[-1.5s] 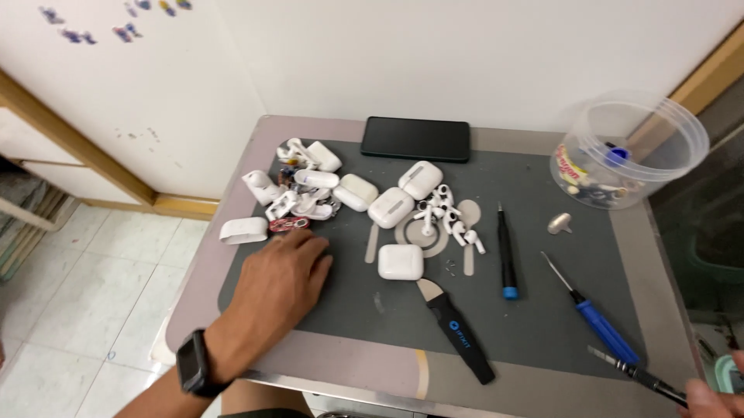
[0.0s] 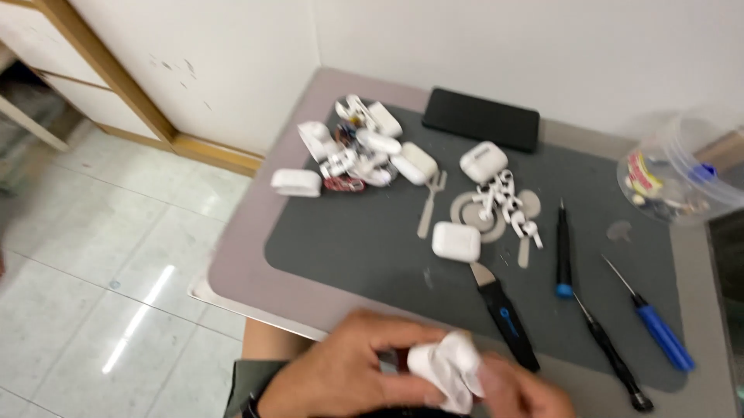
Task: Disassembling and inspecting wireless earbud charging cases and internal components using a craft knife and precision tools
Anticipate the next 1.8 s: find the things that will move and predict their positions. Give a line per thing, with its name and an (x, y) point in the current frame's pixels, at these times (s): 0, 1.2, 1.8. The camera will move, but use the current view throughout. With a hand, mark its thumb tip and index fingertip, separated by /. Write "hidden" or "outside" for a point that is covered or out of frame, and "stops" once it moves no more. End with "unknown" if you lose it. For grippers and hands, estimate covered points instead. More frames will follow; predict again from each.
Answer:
white earbud charging case: (446, 369) (391, 303) (398, 299)
black-handled pry knife: (505, 317) (512, 324) (423, 347)
left hand: (436, 387)/(455, 315) (372, 266)/(394, 259) (372, 265)/(393, 261)
right hand: (473, 365)/(455, 365) (517, 337)/(521, 311) (425, 357)/(421, 341)

